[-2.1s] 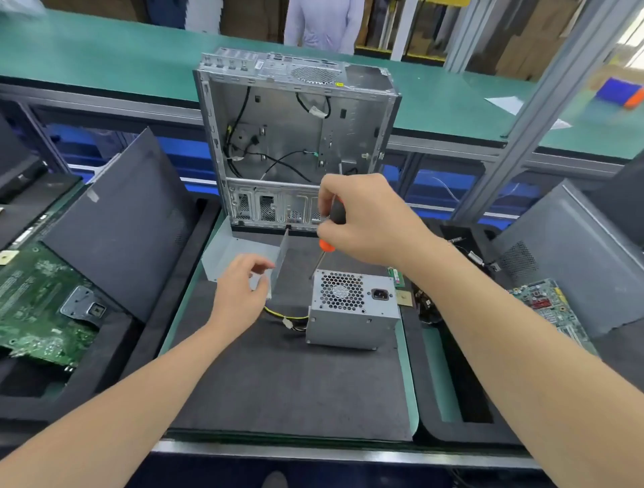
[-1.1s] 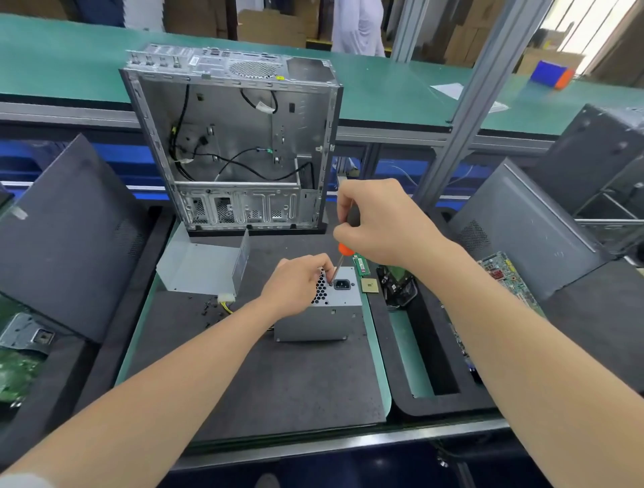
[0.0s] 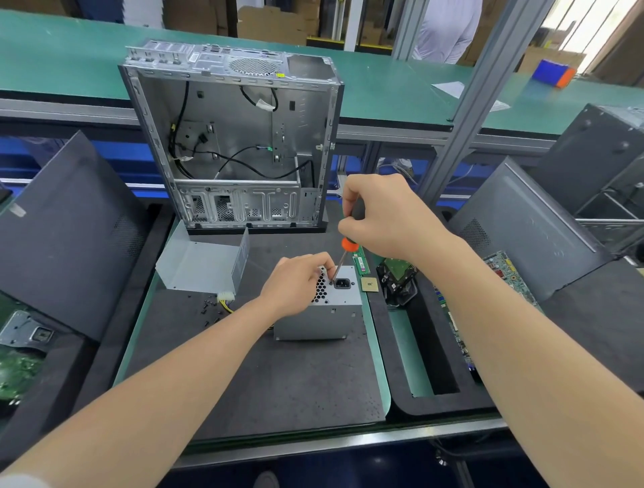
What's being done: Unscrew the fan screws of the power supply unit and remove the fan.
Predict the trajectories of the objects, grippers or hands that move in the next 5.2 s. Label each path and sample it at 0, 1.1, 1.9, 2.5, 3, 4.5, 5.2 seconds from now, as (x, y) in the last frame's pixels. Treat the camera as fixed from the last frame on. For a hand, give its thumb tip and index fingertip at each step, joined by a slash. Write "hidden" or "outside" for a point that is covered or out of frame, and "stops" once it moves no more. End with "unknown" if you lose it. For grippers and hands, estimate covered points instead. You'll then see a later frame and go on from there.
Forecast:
left hand: (307, 269)/(328, 277) (321, 266)/(332, 266) (336, 273)/(328, 273) (336, 268)/(329, 277) (325, 277)/(336, 280) stops
right hand: (347, 222)/(349, 216) (336, 229)/(328, 211) (345, 221)/(332, 206) (339, 210)/(336, 204) (320, 199)/(333, 199) (327, 210)/(357, 208) (322, 212)/(364, 203)

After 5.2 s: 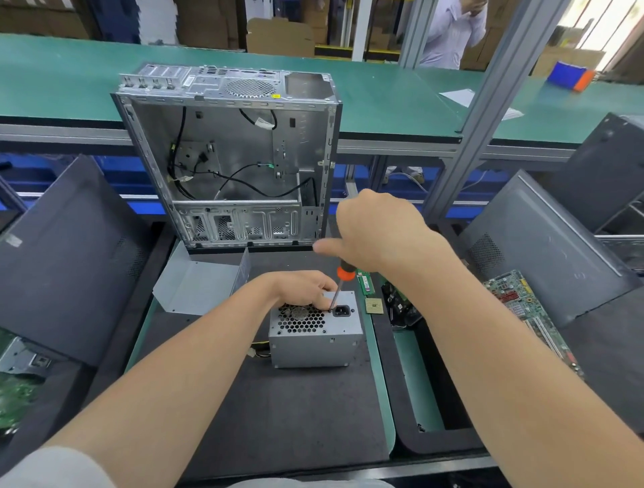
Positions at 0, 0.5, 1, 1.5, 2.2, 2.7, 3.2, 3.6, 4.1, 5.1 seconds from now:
right hand: (316, 243)/(360, 234) (343, 264)/(314, 254) (328, 258)/(326, 247) (311, 240)/(361, 235) (320, 263)/(339, 246) (342, 261)/(317, 249) (315, 243)/(345, 237) (340, 266)/(318, 248) (322, 251)/(328, 246) (332, 260)/(333, 251)

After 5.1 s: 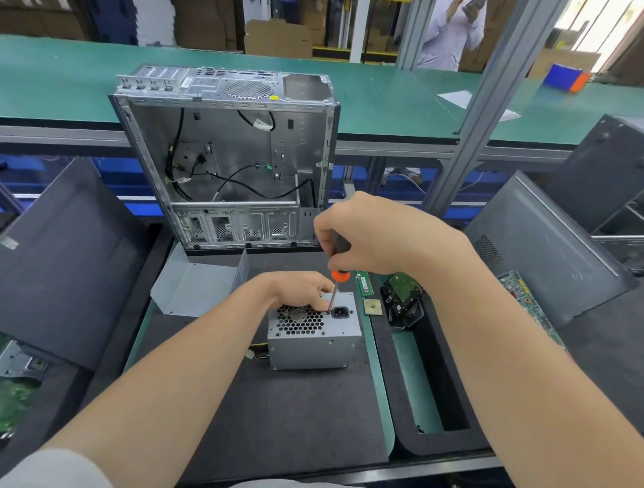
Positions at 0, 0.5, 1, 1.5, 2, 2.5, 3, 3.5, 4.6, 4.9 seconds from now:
orange and black screwdriver: (340, 275) (337, 273) (342, 273) (343, 266) (275, 254) (247, 265) (301, 253) (374, 270) stops
left hand: (328, 306)/(328, 307) (323, 307)/(330, 307) (318, 317)/(327, 307) (332, 313)/(328, 308) (225, 292)/(217, 295) (200, 339)/(201, 334) (263, 258)/(274, 254) (358, 298)/(363, 312) (349, 306)/(361, 307) (349, 304)/(361, 306)
right hand: (331, 262)/(332, 252) (348, 259)/(323, 257) (333, 256)/(331, 248) (333, 249)/(335, 242) (269, 235)/(271, 229) (235, 248)/(240, 239) (293, 232)/(299, 230) (368, 247)/(372, 247) stops

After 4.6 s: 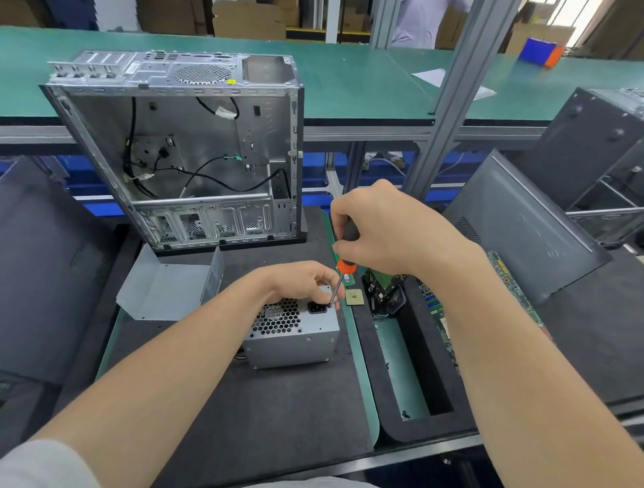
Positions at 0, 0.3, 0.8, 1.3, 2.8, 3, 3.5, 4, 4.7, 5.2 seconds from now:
orange and black screwdriver: (346, 266) (346, 265) (344, 267) (336, 263) (332, 269) (336, 267) (330, 273) (331, 271) (338, 269) (333, 275)
left hand: (326, 299)/(338, 300) (327, 297)/(339, 299) (327, 300)/(338, 300) (320, 305)/(329, 305) (331, 316)/(335, 315) (329, 314)/(332, 312) (329, 315)/(335, 314) (330, 316)/(333, 313) (329, 316)/(330, 312) (327, 315)/(329, 311)
right hand: (337, 240)/(341, 238) (337, 239)/(341, 238) (339, 246)/(339, 243) (323, 248)/(322, 239) (289, 226)/(330, 223) (307, 215)/(352, 219) (339, 262)/(317, 271) (311, 246)/(326, 245) (305, 227)/(347, 230) (343, 264)/(320, 257)

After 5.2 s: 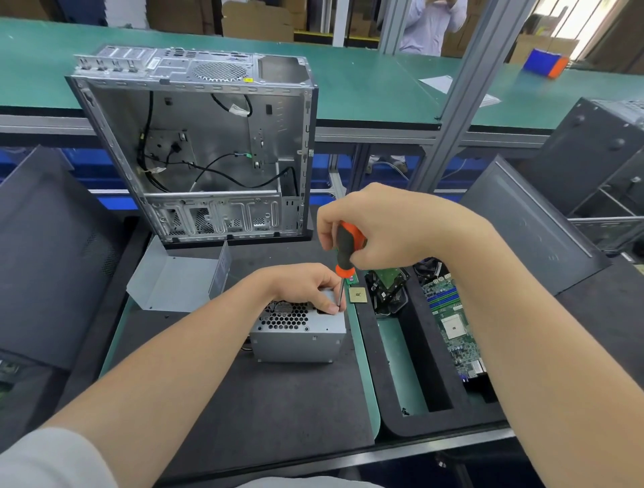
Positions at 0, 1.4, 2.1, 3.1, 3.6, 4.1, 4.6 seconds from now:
right hand: (354, 257)/(333, 249) (332, 252)/(335, 246) (323, 235)/(344, 231) (357, 250)/(330, 243) (340, 245)/(338, 239) (316, 235)/(355, 226) (348, 256)/(327, 241)

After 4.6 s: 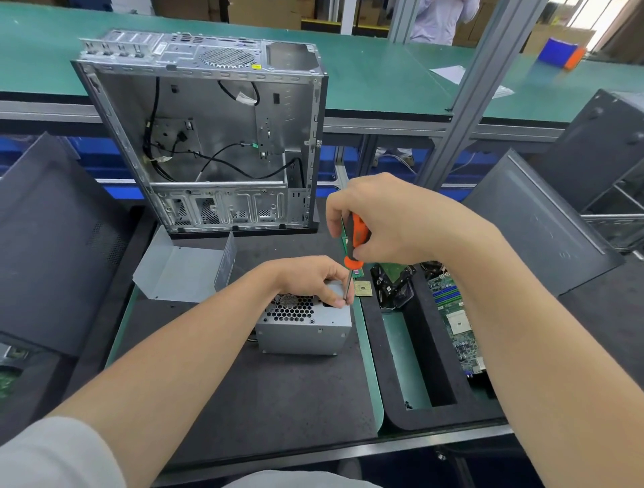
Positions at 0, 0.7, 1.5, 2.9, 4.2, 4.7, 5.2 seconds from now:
orange and black screwdriver: (353, 261) (359, 260) (360, 257) (363, 252) (216, 236) (239, 229) (288, 252)
left hand: (341, 305)/(345, 301) (333, 298)/(344, 300) (332, 297)/(344, 299) (335, 301)/(350, 299) (194, 318)/(184, 318) (191, 298)/(192, 297) (294, 279)/(291, 285)
right hand: (356, 249)/(336, 233) (356, 245)/(346, 233) (355, 239)/(348, 227) (357, 232)/(353, 221) (230, 241)/(211, 228) (249, 235)/(234, 223) (290, 260)/(281, 252)

